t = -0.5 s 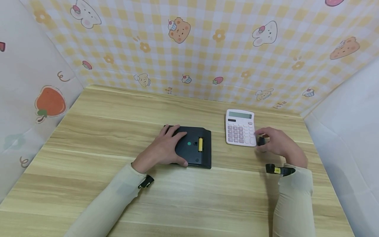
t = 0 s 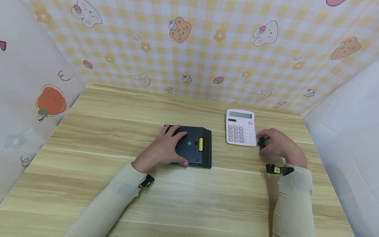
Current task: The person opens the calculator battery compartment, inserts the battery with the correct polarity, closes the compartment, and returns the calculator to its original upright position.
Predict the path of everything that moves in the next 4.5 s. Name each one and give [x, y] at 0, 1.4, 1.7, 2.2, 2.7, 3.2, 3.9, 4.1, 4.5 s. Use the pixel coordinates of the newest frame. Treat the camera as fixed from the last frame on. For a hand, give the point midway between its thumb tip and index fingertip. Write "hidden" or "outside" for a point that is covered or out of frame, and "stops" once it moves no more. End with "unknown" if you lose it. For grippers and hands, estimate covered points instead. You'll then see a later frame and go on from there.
small black battery cover: [262, 142] [263, 140] [261, 138] [257, 137] [246, 137] [237, 138] [222, 139] [217, 140] [210, 142]
right hand: [258, 146] [259, 143] [257, 143] [253, 141] [243, 140] [234, 141] [219, 142] [214, 142] [207, 144]

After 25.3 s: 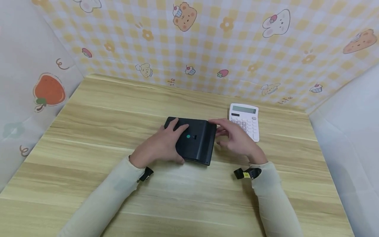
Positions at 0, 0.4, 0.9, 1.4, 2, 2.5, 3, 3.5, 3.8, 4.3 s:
black desktop calculator: [189, 140] [189, 143] [189, 144] [191, 139] [197, 133] [198, 130] [196, 127] [193, 125] [193, 127] [192, 133]
small black battery cover: [200, 138] [198, 142] [193, 144] hidden hidden hidden hidden hidden hidden hidden
left hand: [185, 143] [183, 146] [182, 147] [183, 140] [183, 131] [182, 122] [177, 117] [173, 108] [171, 111] [171, 117]
right hand: [212, 131] [210, 134] [208, 139] [214, 130] [222, 119] [219, 116] [211, 128] [210, 128] [209, 130] [209, 133]

